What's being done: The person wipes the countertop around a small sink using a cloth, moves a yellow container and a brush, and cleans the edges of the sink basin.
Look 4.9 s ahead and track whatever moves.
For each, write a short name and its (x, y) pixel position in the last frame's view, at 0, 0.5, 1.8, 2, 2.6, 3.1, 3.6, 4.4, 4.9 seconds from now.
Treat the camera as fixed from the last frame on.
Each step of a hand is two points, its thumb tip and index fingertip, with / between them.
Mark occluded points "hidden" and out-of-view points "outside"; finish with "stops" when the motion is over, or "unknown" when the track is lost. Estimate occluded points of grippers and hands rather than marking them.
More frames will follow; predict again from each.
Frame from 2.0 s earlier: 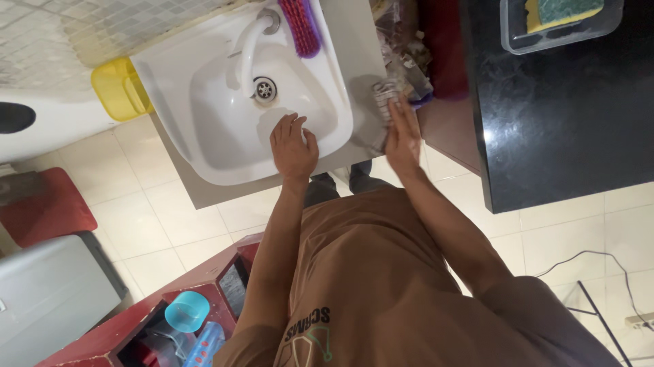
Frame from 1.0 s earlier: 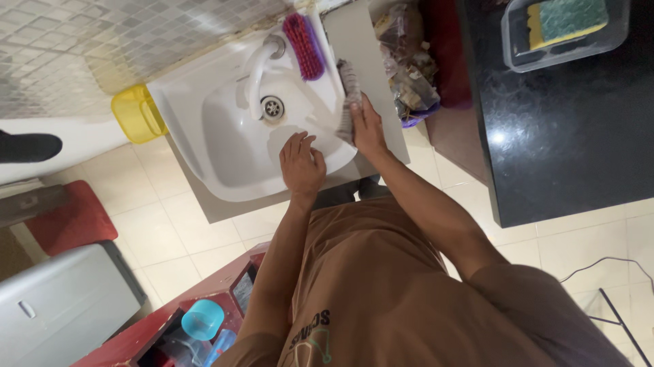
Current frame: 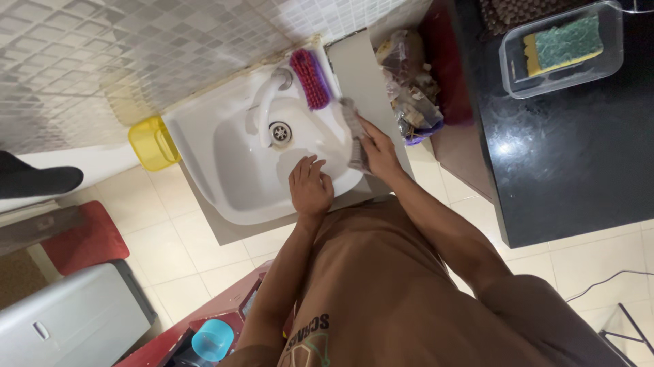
grey checked cloth: (355, 135) (353, 112) (345, 89) (340, 71) (335, 67) (340, 83) (349, 92) (336, 83) (347, 95)
left hand: (321, 174)/(323, 162) (324, 173)/(325, 160) (281, 81)/(283, 71) (280, 81)/(283, 71) (278, 84)/(283, 68) (275, 84)/(281, 66) (280, 85)/(280, 65) (293, 81)/(280, 63) (292, 83)/(280, 66)
right hand: (364, 139)/(360, 117) (359, 116)/(356, 100) (352, 89)/(348, 72) (341, 64)/(335, 49) (339, 63)/(334, 48) (345, 85)/(341, 70) (353, 90)/(350, 78) (343, 83)/(337, 63) (352, 93)/(351, 75)

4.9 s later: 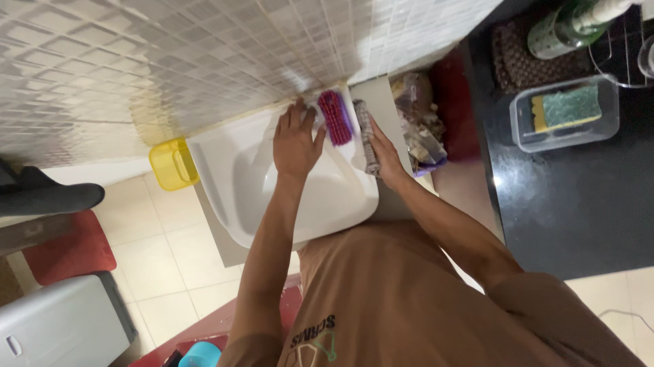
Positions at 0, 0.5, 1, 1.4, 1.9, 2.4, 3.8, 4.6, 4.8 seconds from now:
grey checked cloth: (367, 138) (362, 127) (358, 111) (353, 119) (359, 134) (367, 137) (364, 136) (351, 117) (360, 111)
right hand: (373, 137)/(372, 120) (363, 121)/(359, 104) (360, 105)/(356, 88) (361, 116)/(356, 98) (365, 129)/(362, 110) (370, 131)/(367, 120) (369, 132)/(364, 120) (359, 115)/(358, 96) (363, 106)/(356, 96)

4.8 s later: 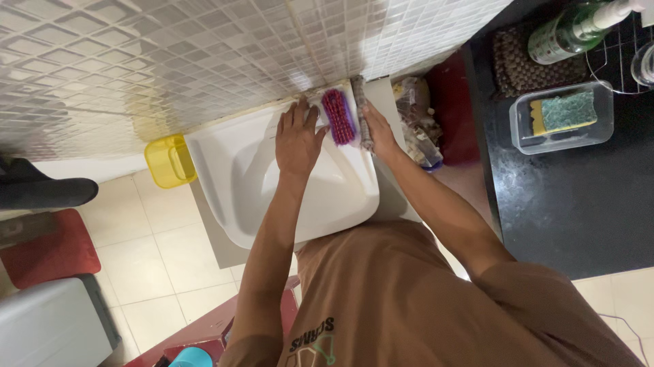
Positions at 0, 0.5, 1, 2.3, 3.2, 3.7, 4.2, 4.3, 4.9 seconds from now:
grey checked cloth: (362, 113) (358, 110) (359, 123) (351, 112) (366, 138) (370, 143) (356, 116) (358, 126) (363, 128)
left hand: (326, 128)/(315, 108) (326, 128)/(315, 109) (326, 130)/(316, 109) (326, 130)/(316, 109) (327, 129)/(317, 107) (328, 131)/(321, 106) (346, 140)/(317, 106) stops
right hand: (365, 108)/(358, 98) (359, 104)/(355, 90) (364, 120)/(362, 104) (357, 110)/(351, 89) (369, 133)/(367, 114) (372, 137)/(369, 121) (360, 110)/(359, 90) (363, 123)/(360, 103) (364, 122)/(361, 105)

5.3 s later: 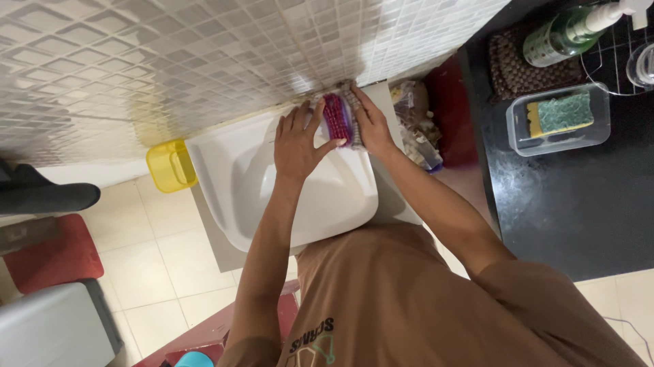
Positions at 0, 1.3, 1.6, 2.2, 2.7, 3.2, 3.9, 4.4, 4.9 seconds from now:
grey checked cloth: (353, 113) (353, 113) (355, 139) (354, 139) (359, 131) (353, 119) (356, 125) (352, 115) (349, 126)
right hand: (357, 111)/(354, 90) (357, 107)/(356, 88) (359, 139)/(359, 116) (361, 141)/(362, 119) (361, 123)/(361, 108) (357, 112)/(355, 95) (356, 119)/(357, 104) (352, 111)/(358, 92) (354, 127)/(356, 100)

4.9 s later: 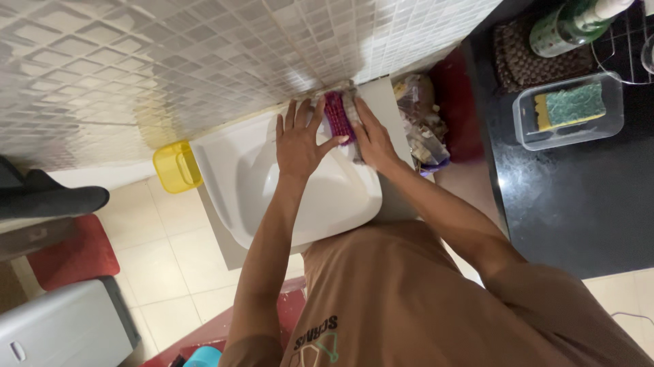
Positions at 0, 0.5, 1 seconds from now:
right hand: (357, 123)/(359, 96) (357, 136)/(358, 110) (358, 127)/(361, 105)

